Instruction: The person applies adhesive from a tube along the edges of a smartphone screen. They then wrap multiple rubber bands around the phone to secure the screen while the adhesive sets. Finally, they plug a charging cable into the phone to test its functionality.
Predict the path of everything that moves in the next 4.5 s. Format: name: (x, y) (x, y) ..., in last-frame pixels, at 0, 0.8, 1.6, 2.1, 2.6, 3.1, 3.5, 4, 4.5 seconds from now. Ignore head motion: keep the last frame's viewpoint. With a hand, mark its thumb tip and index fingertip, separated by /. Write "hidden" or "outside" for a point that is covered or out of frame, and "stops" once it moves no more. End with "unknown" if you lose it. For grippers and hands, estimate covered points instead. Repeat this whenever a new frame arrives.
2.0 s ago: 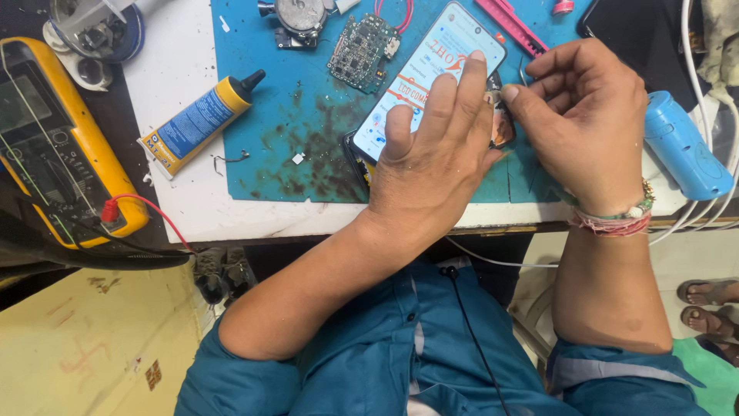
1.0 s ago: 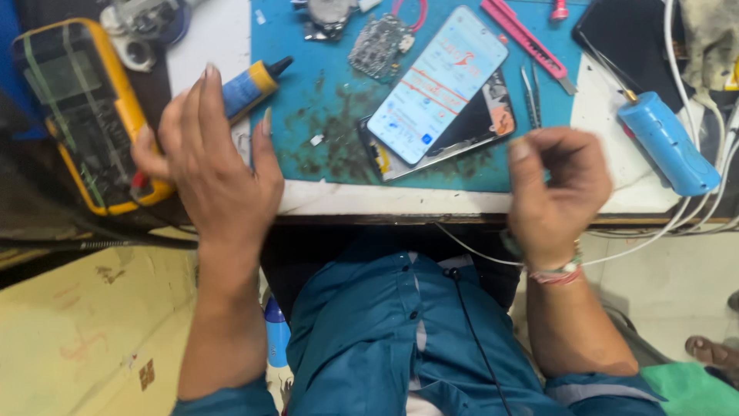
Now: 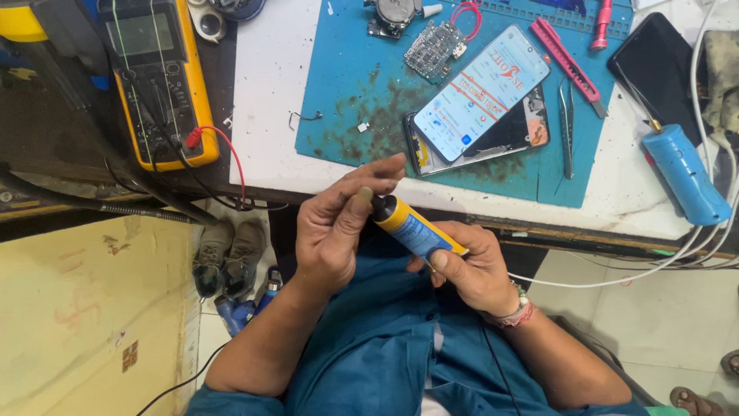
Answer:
yellow and blue adhesive tube: (418, 232) (480, 156) (461, 158) (466, 160) (464, 164) (470, 168) (468, 167) (469, 170) (471, 174)
left hand: (360, 199)/(383, 185) (436, 188)/(392, 174) (432, 186)/(391, 177) stops
right hand: (437, 255)/(414, 234) (481, 163)/(503, 141) (454, 160)/(474, 142) (459, 162)/(481, 150) (461, 166)/(480, 151) (466, 171)/(485, 154) (466, 171)/(484, 154) (467, 174)/(486, 158) (468, 176)/(486, 164)

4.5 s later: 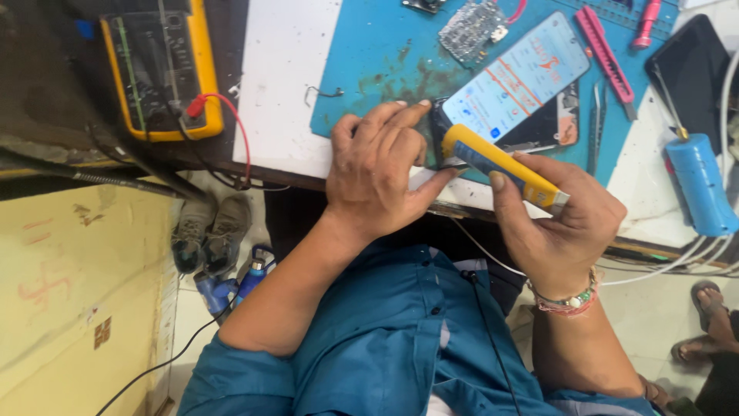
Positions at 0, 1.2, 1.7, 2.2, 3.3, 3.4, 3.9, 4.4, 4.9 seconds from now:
yellow and blue adhesive tube: (502, 166) (519, 177) (553, 165) (603, 157) (673, 110) (684, 106) (675, 184) (656, 182) (656, 190)
right hand: (500, 169)/(522, 157) (526, 189)/(532, 162) (556, 171)/(564, 138) (598, 165)/(606, 140) (675, 121)/(679, 105) (685, 122)/(694, 107) (697, 191)/(704, 183) (659, 180)/(673, 183) (658, 190)/(672, 189)

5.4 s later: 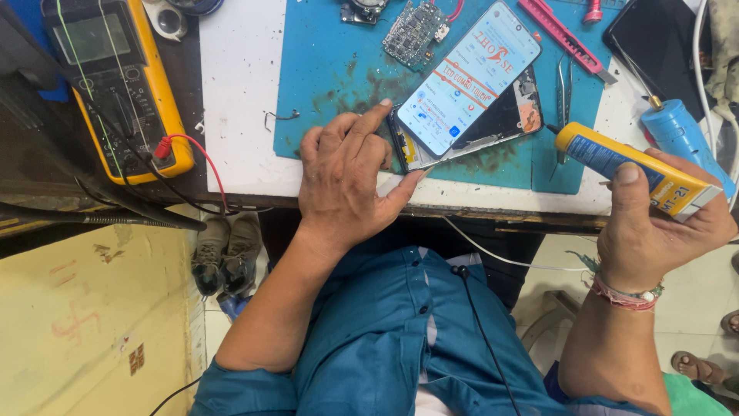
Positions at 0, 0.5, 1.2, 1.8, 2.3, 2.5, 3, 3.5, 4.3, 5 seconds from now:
yellow and blue adhesive tube: (632, 168) (627, 172) (600, 43) (626, 107) (559, 188) (580, 164) (609, 11) (597, 20) (597, 20) (632, 20)
lit smartphone screen: (469, 79) (469, 79) (475, 86) (487, 109) (468, 119) (467, 115) (466, 119) (463, 123) (463, 134) (459, 144)
dark smartphone body frame: (493, 119) (494, 119) (506, 125) (509, 141) (480, 149) (477, 147) (477, 144) (476, 148) (490, 84) (482, 94)
left hand: (417, 176)/(382, 167) (417, 175)/(382, 166) (453, 165)/(409, 146) (467, 156)/(439, 129) (434, 166)/(398, 159) (440, 168)/(398, 138) (447, 163)/(405, 124) (445, 165)/(405, 129) (436, 166)/(400, 146) (441, 176)/(389, 141)
right hand: (630, 170)/(646, 166) (626, 171)/(642, 168) (681, 33)/(622, 5) (697, 108)/(651, 78) (607, 197)/(581, 188) (628, 176)/(606, 164) (675, 75)/(650, 57) (543, 127)/(560, 104) (540, 152)/(558, 136) (620, 60)/(643, 37)

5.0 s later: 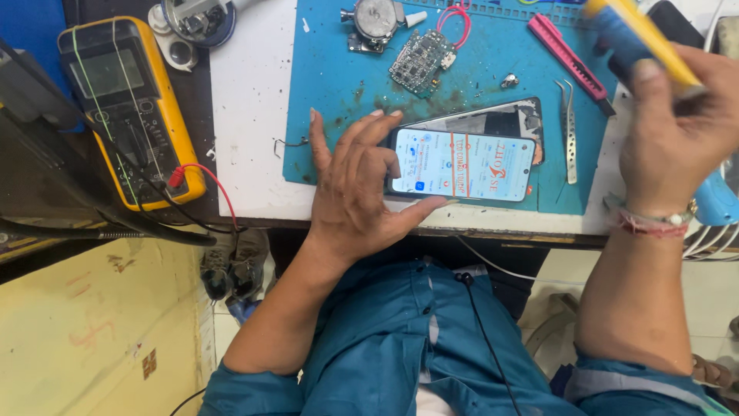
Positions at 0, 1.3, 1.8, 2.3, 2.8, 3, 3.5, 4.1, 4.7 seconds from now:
yellow and blue adhesive tube: (641, 44) (508, 132) (521, 132) (545, 132) (575, 132) (586, 130) (622, 128) (619, 131) (633, 131)
dark smartphone body frame: (485, 122) (487, 108) (496, 107) (460, 122) (474, 123) (478, 123) (487, 123) stops
right hand: (628, 84)/(653, 60) (524, 133)/(529, 124) (539, 134)/(547, 124) (563, 133)/(571, 121) (592, 131)/(598, 127) (605, 131)/(610, 129) (641, 133)/(645, 128) (635, 135)/(641, 131) (649, 138)/(655, 134)

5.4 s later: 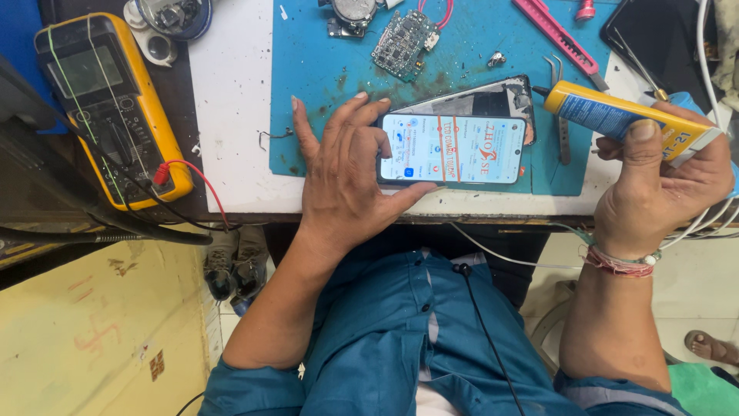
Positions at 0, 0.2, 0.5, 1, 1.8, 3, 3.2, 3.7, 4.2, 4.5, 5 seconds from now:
yellow and blue adhesive tube: (624, 119) (624, 121) (619, 122) (617, 136) (634, 169) (436, 203) (439, 204) (440, 205) (433, 230) (415, 244) (417, 236)
lit smartphone screen: (453, 149) (452, 149) (452, 151) (452, 151) (452, 151) (430, 168) stops
dark smartphone body frame: (475, 104) (475, 104) (474, 106) (474, 105) (475, 105) (454, 120) stops
left hand: (435, 187)/(383, 151) (435, 187)/(383, 151) (436, 188)/(384, 154) (435, 188)/(383, 153) (434, 186)/(382, 152) (298, 175)/(333, 178) (306, 178)/(339, 181) (309, 176)/(342, 178) (306, 175)/(339, 171) (305, 176)/(339, 168) (332, 177)/(374, 167)
right hand: (642, 125)/(649, 121) (643, 129)/(650, 124) (638, 128)/(644, 123) (633, 139)/(642, 134) (647, 180)/(662, 175) (476, 205)/(462, 192) (478, 205)/(464, 191) (479, 205)/(467, 191) (450, 254)/(471, 230) (424, 273)/(446, 253) (432, 270)/(448, 244)

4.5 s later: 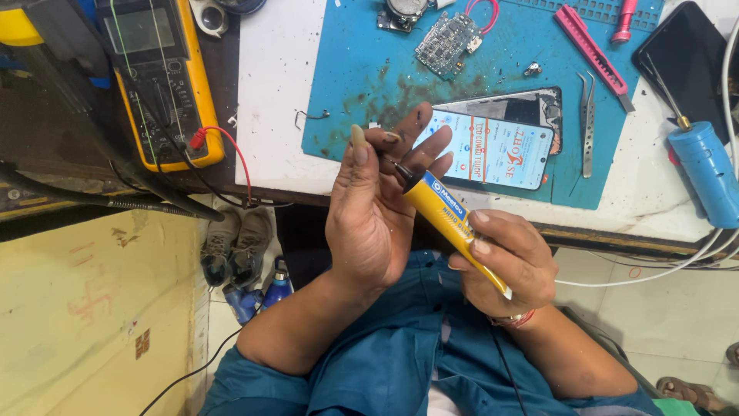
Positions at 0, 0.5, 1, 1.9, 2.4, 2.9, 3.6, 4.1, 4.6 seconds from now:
yellow and blue adhesive tube: (450, 224) (452, 218) (657, 16) hidden hidden hidden hidden hidden hidden
lit smartphone screen: (484, 149) (484, 149) (484, 149) (465, 131) (463, 128) (464, 128) (466, 136) (477, 152) (530, 194)
dark smartphone body frame: (508, 109) (508, 109) (508, 109) (508, 109) (394, 127) (393, 120) (398, 130) (487, 177) (559, 219)
left hand: (355, 145)/(390, 140) (379, 149)/(422, 144) (366, 173)/(365, 126) (400, 197)/(383, 169) (413, 192)/(398, 168) (428, 198)/(413, 150) (426, 200)/(409, 145) (462, 181)/(467, 141) (496, 211)/(518, 181)
right hand: (450, 257)/(477, 238) (456, 256)/(477, 231) (687, 56)/(604, 32) (478, 173)/(460, 108) (474, 168)/(455, 112) (473, 167)/(453, 114) (468, 175)/(460, 118) (458, 202)/(534, 139) (536, 201)/(542, 176)

